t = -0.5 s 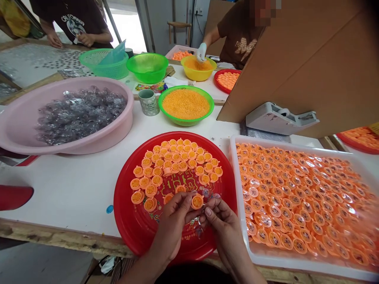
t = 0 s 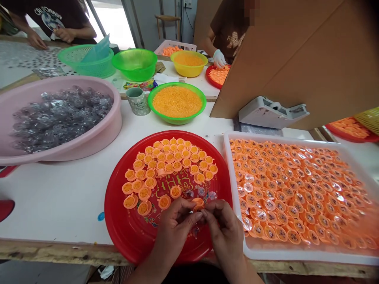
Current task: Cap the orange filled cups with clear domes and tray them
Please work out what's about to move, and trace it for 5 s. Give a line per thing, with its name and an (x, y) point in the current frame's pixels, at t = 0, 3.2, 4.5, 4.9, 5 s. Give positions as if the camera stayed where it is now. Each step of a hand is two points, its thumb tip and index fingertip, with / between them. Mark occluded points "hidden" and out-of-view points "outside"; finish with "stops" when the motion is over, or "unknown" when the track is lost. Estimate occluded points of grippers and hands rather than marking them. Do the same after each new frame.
right hand: (205, 210)/(206, 212) (377, 182)/outside outside outside outside

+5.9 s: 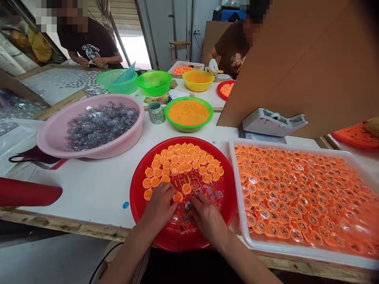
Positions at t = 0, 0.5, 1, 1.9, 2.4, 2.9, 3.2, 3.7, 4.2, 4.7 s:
orange filled cup: (178, 197) (189, 192) (200, 185) (200, 190) (202, 191) (205, 191) (207, 191) (207, 191) (209, 188) (208, 191)
clear plastic dome: (188, 206) hidden hidden (211, 194) (214, 195) (217, 195) (219, 195) (209, 190) (210, 186) (209, 187)

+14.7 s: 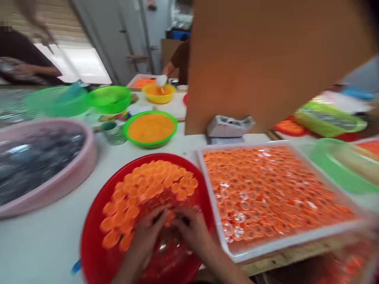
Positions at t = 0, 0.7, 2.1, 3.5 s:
right hand: (167, 224)/(163, 220) (176, 221)/(177, 216) (173, 228)/(178, 226) (177, 228)/(179, 228)

